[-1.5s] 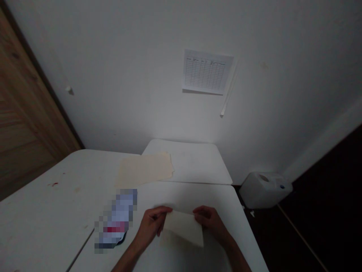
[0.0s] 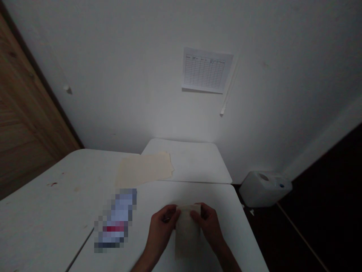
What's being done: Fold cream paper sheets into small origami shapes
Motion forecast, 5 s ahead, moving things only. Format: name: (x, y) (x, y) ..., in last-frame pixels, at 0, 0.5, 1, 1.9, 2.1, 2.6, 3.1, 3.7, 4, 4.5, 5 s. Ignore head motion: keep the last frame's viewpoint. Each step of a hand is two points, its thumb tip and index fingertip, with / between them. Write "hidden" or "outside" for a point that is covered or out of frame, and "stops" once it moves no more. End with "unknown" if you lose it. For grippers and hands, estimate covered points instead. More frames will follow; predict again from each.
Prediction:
folded cream paper sheet: (188, 230) (188, 230) (188, 230) (189, 236) (188, 238) (185, 239) (181, 240) (180, 240) (181, 240) (184, 233) (183, 229)
left hand: (182, 210)/(181, 210) (180, 209)/(179, 207) (179, 209)/(179, 208) (179, 210)/(179, 212) (180, 211)/(179, 215) (177, 211)/(177, 215) (175, 211)/(174, 213) (175, 212)/(174, 215) (175, 211)/(175, 215) (173, 209)/(175, 212) (175, 207)/(176, 211)
right hand: (192, 213)/(192, 210) (191, 212)/(191, 211) (191, 212)/(192, 211) (191, 212)/(192, 212) (190, 211)/(191, 211) (194, 210)/(194, 213) (193, 214)/(195, 213) (193, 214)/(196, 217) (193, 211)/(195, 216) (193, 207)/(193, 209) (194, 206)/(192, 206)

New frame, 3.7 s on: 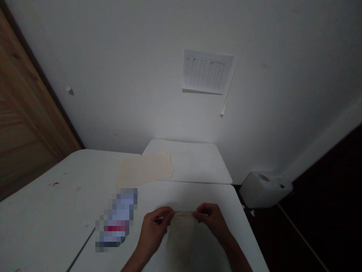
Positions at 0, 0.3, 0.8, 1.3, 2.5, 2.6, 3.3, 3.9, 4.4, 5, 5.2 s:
folded cream paper sheet: (180, 240) (181, 240) (185, 233) (184, 229) (185, 229) (184, 228) (187, 228) (190, 227) (185, 226) (179, 225) (179, 224)
left hand: (175, 212)/(175, 215) (175, 211)/(175, 215) (174, 209)/(175, 212) (175, 207)/(177, 211) (175, 206)/(176, 209) (175, 206)/(176, 210) (178, 219)/(186, 212) (185, 228)/(190, 211) (180, 228)/(181, 209) (173, 222)/(179, 205) (173, 223)/(179, 206)
right hand: (193, 214)/(196, 217) (194, 211)/(195, 216) (194, 207)/(193, 209) (194, 207)/(192, 207) (196, 249)/(193, 208) (196, 253)/(193, 209) (196, 256)/(193, 208) (194, 254)/(193, 207) (193, 248)/(190, 209) (183, 223)/(176, 204) (183, 222)/(177, 204)

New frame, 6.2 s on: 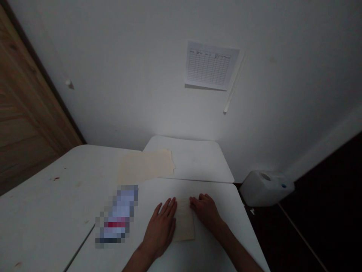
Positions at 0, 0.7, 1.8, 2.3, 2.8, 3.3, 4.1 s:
left hand: (173, 219)/(179, 204) (171, 219)/(179, 204) (179, 221)/(184, 206) (185, 221)/(188, 204) (176, 221)/(178, 202) (174, 210)/(176, 201) (173, 204)/(175, 206)
right hand: (192, 205)/(190, 201) (190, 211)/(191, 201) (192, 245)/(191, 198) (192, 245)/(191, 198) (192, 246)/(191, 198) (192, 243)/(191, 198) (191, 239)/(188, 197)

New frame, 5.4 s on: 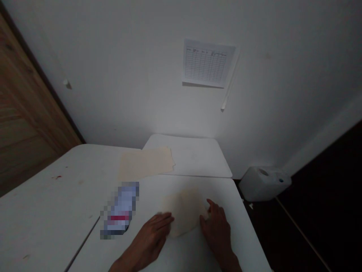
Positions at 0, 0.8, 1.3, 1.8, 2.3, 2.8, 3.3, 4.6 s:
left hand: (163, 235)/(176, 227) (161, 237)/(171, 234) (160, 238)/(168, 237) (162, 235)/(168, 236) (172, 218)/(177, 214) (179, 209)/(179, 211) (179, 210)/(180, 209) (181, 209)/(184, 211)
right hand: (205, 215)/(206, 201) (190, 231)/(185, 217) (192, 236)/(186, 216) (192, 235)/(187, 216) (192, 235)/(186, 215) (192, 235)/(187, 214) (191, 236)/(186, 216) (188, 232)/(184, 216)

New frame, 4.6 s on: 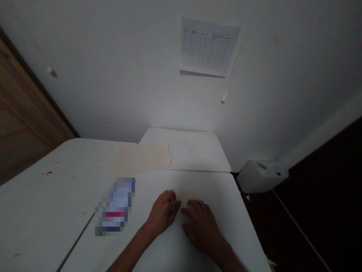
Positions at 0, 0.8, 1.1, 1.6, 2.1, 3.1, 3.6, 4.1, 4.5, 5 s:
left hand: (179, 205)/(182, 206) (179, 205)/(182, 205) (179, 205)/(181, 207) (173, 219)/(181, 216) (173, 234)/(184, 228) (172, 229)/(182, 224) (166, 226)/(175, 217) (157, 213)/(163, 206) (157, 214)/(162, 206) (174, 228)/(185, 221)
right hand: (186, 227)/(182, 212) (186, 231)/(182, 209) (185, 231)/(182, 204) stops

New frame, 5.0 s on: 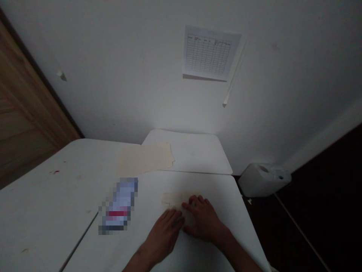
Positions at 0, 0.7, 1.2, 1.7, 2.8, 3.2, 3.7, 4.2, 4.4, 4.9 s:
left hand: (175, 229)/(186, 222) (180, 223)/(184, 215) (179, 224)/(186, 214) stops

